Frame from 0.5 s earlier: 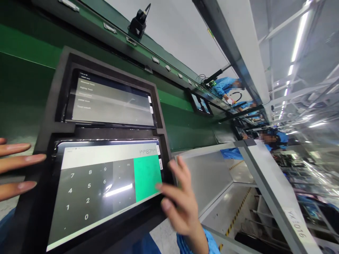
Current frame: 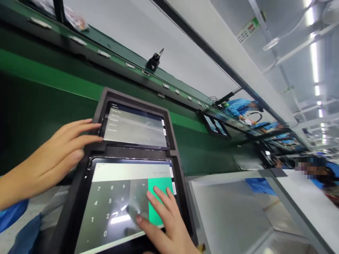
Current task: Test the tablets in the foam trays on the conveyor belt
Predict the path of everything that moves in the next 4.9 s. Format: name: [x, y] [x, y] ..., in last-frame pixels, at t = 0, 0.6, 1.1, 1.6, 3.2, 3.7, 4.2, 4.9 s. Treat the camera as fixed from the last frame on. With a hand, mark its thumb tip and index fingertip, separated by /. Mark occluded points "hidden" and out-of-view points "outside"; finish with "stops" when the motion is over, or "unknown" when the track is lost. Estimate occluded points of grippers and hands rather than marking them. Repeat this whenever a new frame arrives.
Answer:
black foam tray with two tablets: [132, 154] [132, 154] [132, 154] [132, 154] hidden hidden [182, 110] [182, 110]
left hand: [79, 155]/[100, 142] [111, 106]/[116, 108] [111, 108]/[116, 104] [109, 107]/[113, 105] unknown
right hand: [141, 244]/[137, 217] [118, 237]/[112, 226] [135, 203]/[133, 176] [147, 202]/[144, 202] unknown

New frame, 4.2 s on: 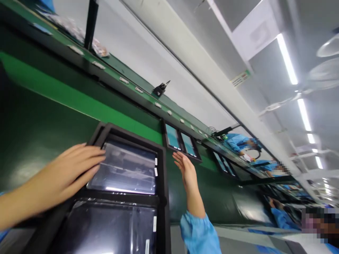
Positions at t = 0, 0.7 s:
left hand: [98, 162]/[110, 155] [119, 137]/[114, 135]
right hand: [180, 154]/[173, 153] [73, 224]/[82, 198]

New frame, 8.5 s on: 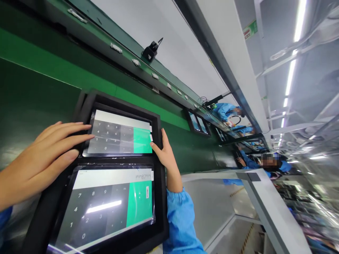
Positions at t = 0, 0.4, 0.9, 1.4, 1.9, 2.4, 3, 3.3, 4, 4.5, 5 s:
left hand: [71, 151]/[93, 137] [83, 139]/[99, 128] [97, 130]/[107, 123] [103, 138]/[103, 123] [90, 137]/[99, 114] [73, 173]/[80, 131] [53, 188]/[76, 150] [57, 184]/[78, 154] [92, 161]/[106, 147] [89, 160]/[105, 146] [95, 162]/[106, 146]
right hand: [151, 142]/[162, 128] [148, 144]/[163, 123] [150, 143]/[161, 123] [151, 141]/[161, 122] [149, 141]/[161, 122] [149, 142]/[149, 129] [142, 177]/[136, 163] [145, 182]/[139, 170] [145, 186]/[139, 174] [133, 240]/[121, 229] [130, 235]/[124, 220]

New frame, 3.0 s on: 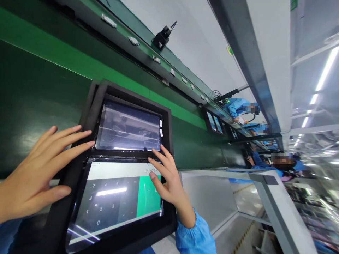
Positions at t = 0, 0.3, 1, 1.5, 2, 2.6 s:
left hand: [70, 179]/[90, 144] [73, 176]/[92, 148] [105, 154]/[118, 141] [102, 154]/[117, 140] [107, 156]/[118, 140] [106, 155]/[120, 134]
right hand: [152, 172]/[148, 159] [155, 178]/[150, 166] [155, 181]/[150, 170] [142, 230]/[131, 219] [141, 227]/[135, 213] [126, 244]/[122, 227]

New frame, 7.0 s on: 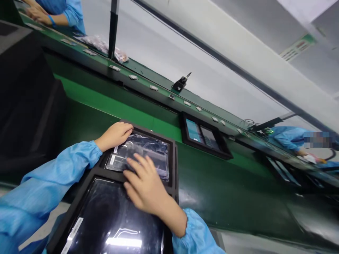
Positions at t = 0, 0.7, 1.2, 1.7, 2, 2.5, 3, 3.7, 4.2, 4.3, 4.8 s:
left hand: [132, 132]/[131, 131] [130, 135]/[131, 132] [137, 156]/[143, 143] [160, 181]/[159, 174] [161, 179]/[158, 178] [118, 181]/[134, 170] [95, 182]/[112, 172] [114, 158]/[121, 148] [96, 193]/[111, 181] [94, 196]/[110, 183] [82, 219]/[104, 199]
right hand: [128, 183]/[125, 172] [104, 227]/[112, 187] outside/[147, 238] outside/[149, 237] outside/[150, 237] outside/[144, 231] outside/[119, 244] [147, 238]/[143, 218] [139, 195]/[135, 186] [140, 194]/[136, 185] [155, 210]/[148, 196]

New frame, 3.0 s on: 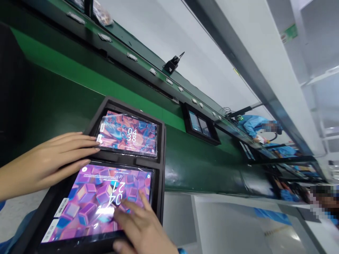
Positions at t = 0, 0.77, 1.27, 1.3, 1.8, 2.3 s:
left hand: [83, 160]/[102, 149] [103, 136]/[110, 126] [84, 170]/[101, 158] [83, 172]/[100, 159] [72, 194]/[95, 175] [69, 189]/[89, 166]
right hand: [115, 234]/[113, 211] [139, 203]/[135, 189] [131, 170]/[127, 163] [132, 169]/[128, 162] [146, 181]/[140, 171] [155, 187]/[147, 177]

